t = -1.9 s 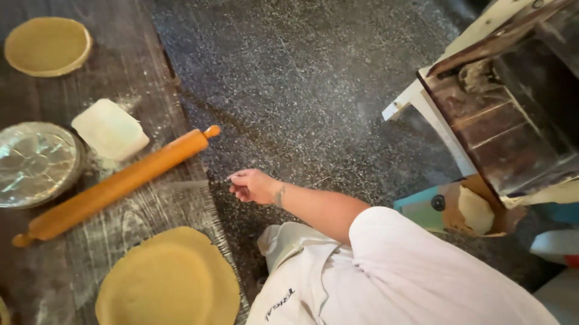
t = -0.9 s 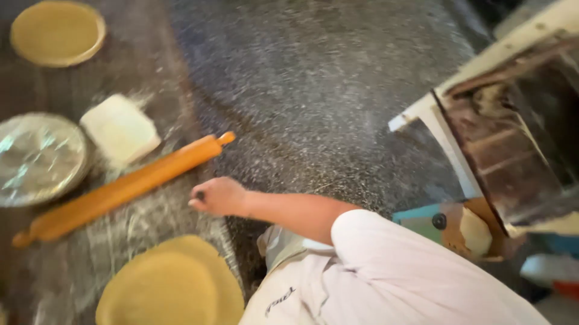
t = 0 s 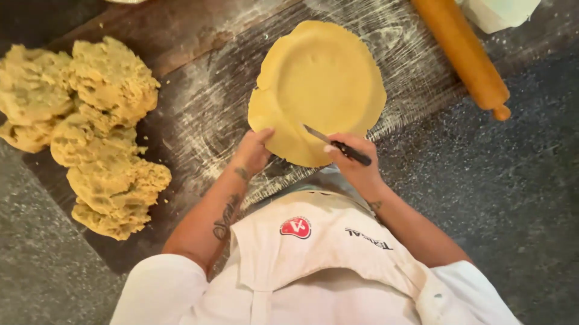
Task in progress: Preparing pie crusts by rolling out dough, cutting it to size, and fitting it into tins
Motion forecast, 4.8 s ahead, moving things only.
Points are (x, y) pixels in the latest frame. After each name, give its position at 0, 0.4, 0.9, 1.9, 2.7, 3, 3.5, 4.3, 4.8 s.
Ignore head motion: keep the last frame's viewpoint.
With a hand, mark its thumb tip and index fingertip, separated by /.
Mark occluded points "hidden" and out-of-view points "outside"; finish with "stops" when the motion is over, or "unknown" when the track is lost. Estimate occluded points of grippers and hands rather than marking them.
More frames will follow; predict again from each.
black-handled knife: (338, 145) (319, 154) (317, 153) (321, 149) (342, 153) (347, 150) (366, 142) (384, 135) (394, 105)
left hand: (274, 128)/(273, 123) (285, 136)/(283, 130) (284, 139)/(282, 134) (270, 142)/(261, 135) (354, 112)/(352, 73) stops
right hand: (326, 150)/(328, 140) (311, 157)/(309, 149) (310, 158)/(310, 148) (319, 155)/(316, 149) (337, 152)/(334, 151) (343, 149)/(341, 149) (359, 143)/(358, 142) (379, 129)/(379, 126) (390, 107)/(389, 101)

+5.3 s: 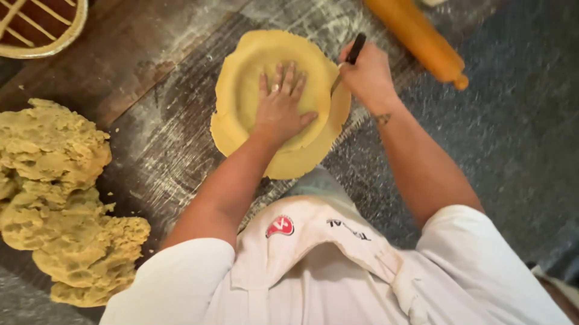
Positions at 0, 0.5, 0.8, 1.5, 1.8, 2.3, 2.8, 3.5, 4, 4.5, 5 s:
black-handled knife: (348, 61) (334, 38) (315, 14) outside (253, 6) (246, 13) (227, 23) (213, 46) (205, 71) (220, 57) (227, 50)
pie tin lined with dough: (282, 99) (279, 95) (278, 92) (275, 90) (273, 89) (270, 91) (265, 92) (259, 95) (265, 99) stops
left hand: (316, 109)/(304, 67) (316, 107)/(306, 65) (318, 106)/(308, 64) (321, 83)/(292, 50) (320, 86)/(294, 51) (307, 81)/(272, 52) (302, 88)/(271, 56) (289, 93)/(254, 64) stops
right hand: (348, 63)/(342, 62) (337, 37)/(328, 35) (320, 22)/(314, 26) (280, 7)/(272, 16) (265, 11)/(260, 20) (254, 14)/(249, 26) (238, 27)/(237, 41) (224, 51)/(224, 60) (211, 71)/(216, 82) (214, 67)/(211, 60) (215, 55)/(220, 65)

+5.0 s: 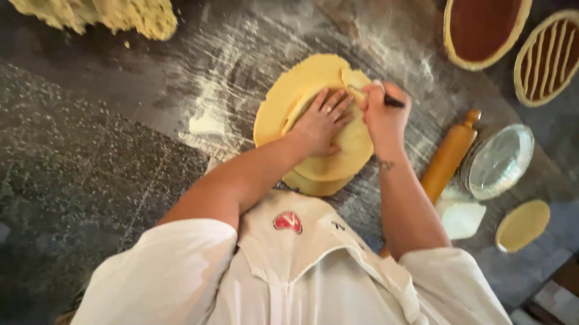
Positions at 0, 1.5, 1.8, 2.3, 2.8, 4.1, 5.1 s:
black-handled knife: (377, 96) (325, 103) (320, 104) (421, 116) (398, 163) hidden (401, 168)
curled dough strip: hidden hidden hidden hidden (386, 115) (368, 99) (319, 198)
long wide dough strip: hidden (281, 85) (281, 85) (281, 85) (281, 85) (281, 85) (274, 106)
left hand: (338, 148)/(352, 113) (346, 146)/(347, 113) (341, 150)/(344, 121) (336, 148)/(351, 110) (323, 150)/(330, 124) (368, 88)/(374, 86) (228, 149)/(238, 140)
right hand: (372, 86)/(360, 89) (320, 93)/(322, 104) (301, 100)/(308, 111) (429, 105)/(409, 106) (411, 154)/(396, 158) (381, 108)/(377, 106) (320, 205)/(321, 199)

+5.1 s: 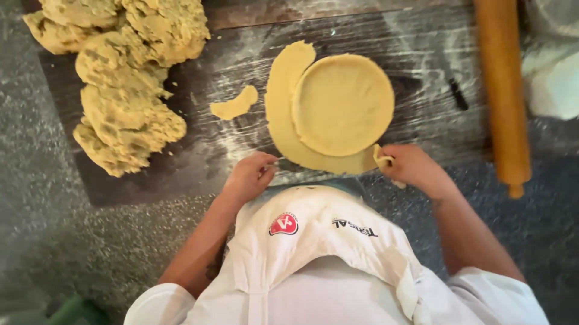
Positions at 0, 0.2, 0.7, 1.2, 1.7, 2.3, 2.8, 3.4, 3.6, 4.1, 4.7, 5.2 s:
pie tin lined with dough: (343, 105) (343, 105) (343, 105) (340, 105) (369, 119) (359, 122) (352, 124) (353, 128) (354, 127) (357, 125) (367, 124) (372, 120)
curled dough strip: (385, 162) (340, 183) (214, 42) (216, 52) stops
long wide dough strip: (283, 117) (275, 112) (265, 127) (277, 102) (257, 85) stops
left hand: (272, 173)/(275, 162) (251, 179)/(253, 169) (250, 186)/(254, 177) (296, 166)/(298, 156) (347, 142)/(323, 114) (339, 128)/(324, 97) (343, 88)/(339, 72) (341, 91)/(337, 80) (344, 89)/(343, 80) (352, 90)/(349, 81) (353, 90)/(349, 82) (361, 79)/(356, 75)
right hand: (381, 169)/(381, 163) (329, 183)/(330, 174) (201, 61)/(216, 51) (380, 91)/(384, 77) (405, 122)/(419, 80) (388, 125)/(410, 89) (371, 86)/(371, 77) (353, 88)/(351, 77) (354, 89)/(351, 75) (359, 92)/(360, 74) (377, 86)/(384, 81) (388, 76)/(394, 76)

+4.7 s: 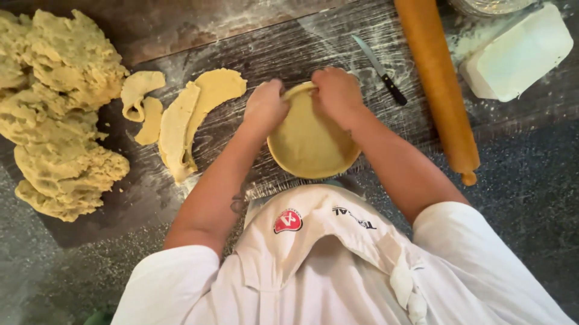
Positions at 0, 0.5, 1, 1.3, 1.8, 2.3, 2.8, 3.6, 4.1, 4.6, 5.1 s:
pie tin lined with dough: (313, 130) (317, 127) (318, 128) (319, 125) (308, 131) (305, 131) (305, 131) (341, 156) (404, 227) outside outside
left hand: (288, 102)/(284, 93) (293, 90)/(288, 86) (298, 91)/(294, 87) (294, 98)/(290, 91) (283, 102)/(276, 98) (267, 133)/(250, 118) (275, 142)/(256, 111) (299, 113)/(309, 109) (365, 194)/(376, 184) (322, 167)/(323, 158) (326, 183)/(322, 179)
right hand: (311, 94)/(317, 88) (316, 84)/(323, 84) (321, 89)/(325, 80) (320, 93)/(321, 78) (309, 91)/(310, 88) (277, 125)/(265, 96) (341, 71)/(344, 47) (381, 161)/(369, 157) (467, 216)/(453, 192) outside outside

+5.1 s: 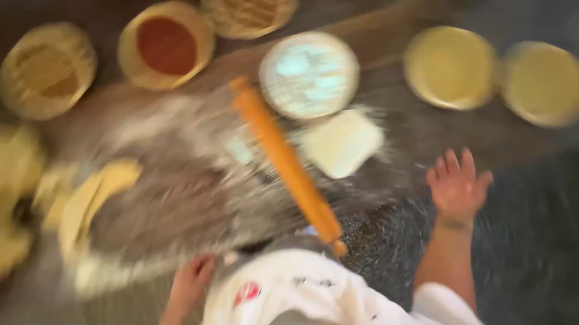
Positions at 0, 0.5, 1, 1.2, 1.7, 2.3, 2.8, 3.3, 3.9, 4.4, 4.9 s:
small dough scrap: (56, 209) (56, 209) (56, 209) (56, 209) (56, 209) (65, 226) hidden hidden hidden hidden hidden
curled dough strip: (52, 183) (52, 183) (52, 183) (52, 183) (52, 183) (67, 212) hidden hidden hidden hidden hidden
long wide dough strip: (92, 199) (92, 199) (92, 199) (92, 199) (92, 199) (92, 199) (114, 196) hidden hidden hidden hidden
handful of dough: hidden hidden (23, 251) (31, 254) (68, 254) (60, 245) (117, 217) (50, 227) (97, 224) (71, 244) (86, 233)
left hand: (212, 264)/(215, 261) (93, 267)/(95, 259) (16, 270)/(9, 252) (46, 265)/(34, 257) (85, 264)/(69, 254) (55, 245)/(32, 223) (124, 231)/(103, 201) (67, 240)/(35, 218) (81, 198)/(69, 186) (62, 220)/(57, 202) (75, 202)/(73, 185)
right hand: (491, 178)/(469, 154) (151, 255)/(144, 238) (50, 255)/(14, 244) (29, 251)/(20, 249) (77, 257)/(59, 253) (110, 212)/(111, 205) (123, 187)/(130, 186) (54, 225)/(48, 208) (70, 202)/(71, 192) (58, 227)/(61, 214) (71, 208)/(80, 201)

